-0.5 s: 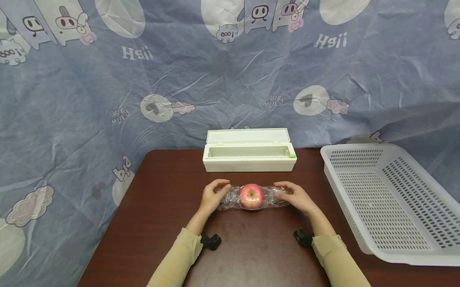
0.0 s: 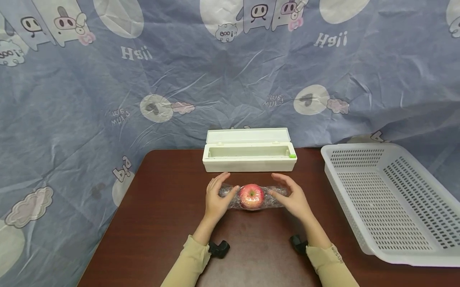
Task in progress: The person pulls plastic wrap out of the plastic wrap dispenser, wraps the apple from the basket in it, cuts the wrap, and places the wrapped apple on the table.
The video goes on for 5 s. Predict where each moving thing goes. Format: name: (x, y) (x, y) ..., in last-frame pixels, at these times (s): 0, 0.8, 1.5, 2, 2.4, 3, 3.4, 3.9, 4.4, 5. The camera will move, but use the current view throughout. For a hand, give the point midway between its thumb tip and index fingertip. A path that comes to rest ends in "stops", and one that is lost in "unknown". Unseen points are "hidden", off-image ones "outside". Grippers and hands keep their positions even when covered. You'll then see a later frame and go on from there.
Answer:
red apple: (252, 196) (251, 195) (251, 196) (253, 193) (254, 193) (254, 196) (251, 197) (244, 190) (246, 188) (248, 189)
clear plastic wrap sheet: (253, 198) (253, 196) (253, 197) (251, 194) (251, 193) (251, 196) (250, 197) (251, 190) stops
left hand: (240, 181) (254, 196) (255, 198) (255, 195) (257, 195) (257, 198) (255, 198) (249, 190) (250, 189) (253, 191)
right hand: (277, 184) (263, 195) (262, 196) (264, 194) (267, 193) (268, 198) (266, 198) (300, 169) (282, 174) (282, 171)

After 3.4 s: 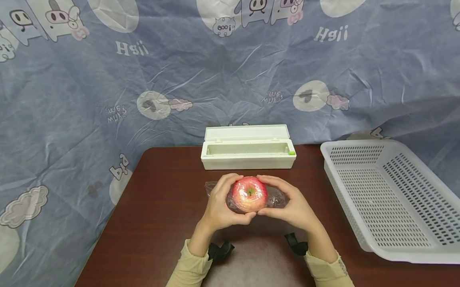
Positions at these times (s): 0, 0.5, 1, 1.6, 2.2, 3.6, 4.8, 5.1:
red apple: (249, 195) (242, 188) (244, 186) (247, 187) (247, 187) (249, 190) (254, 191) (255, 192)
clear plastic wrap sheet: (249, 195) (249, 188) (250, 185) (252, 186) (251, 185) (243, 190) (249, 191) (250, 192)
left hand: (254, 195) (247, 188) (249, 187) (251, 189) (251, 189) (255, 192) (259, 194) (259, 194)
right hand: (265, 196) (299, 166) (281, 172) (281, 168) (288, 167) (259, 182) (265, 182) (263, 184)

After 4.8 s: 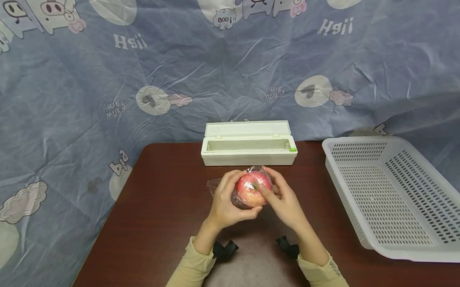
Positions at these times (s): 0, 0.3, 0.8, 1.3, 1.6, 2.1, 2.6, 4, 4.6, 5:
red apple: (254, 188) (255, 189) (263, 182) (265, 180) (266, 180) (264, 180) (263, 181) (258, 183) (256, 184) (259, 182)
clear plastic wrap sheet: (249, 188) (250, 189) (255, 182) stops
left hand: (258, 190) (258, 190) (252, 184) (239, 175) (239, 173) (242, 172) (243, 174) (239, 174) (238, 174) (228, 172)
right hand: (265, 178) (263, 181) (272, 176) (276, 174) (276, 174) (275, 174) (274, 175) (266, 178) (262, 179) (268, 176)

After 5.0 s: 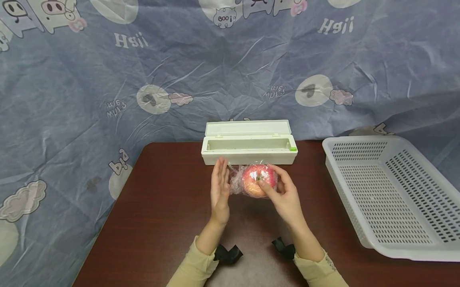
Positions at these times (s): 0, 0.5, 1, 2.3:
left hand: (228, 171) (243, 176) (253, 179) (254, 180)

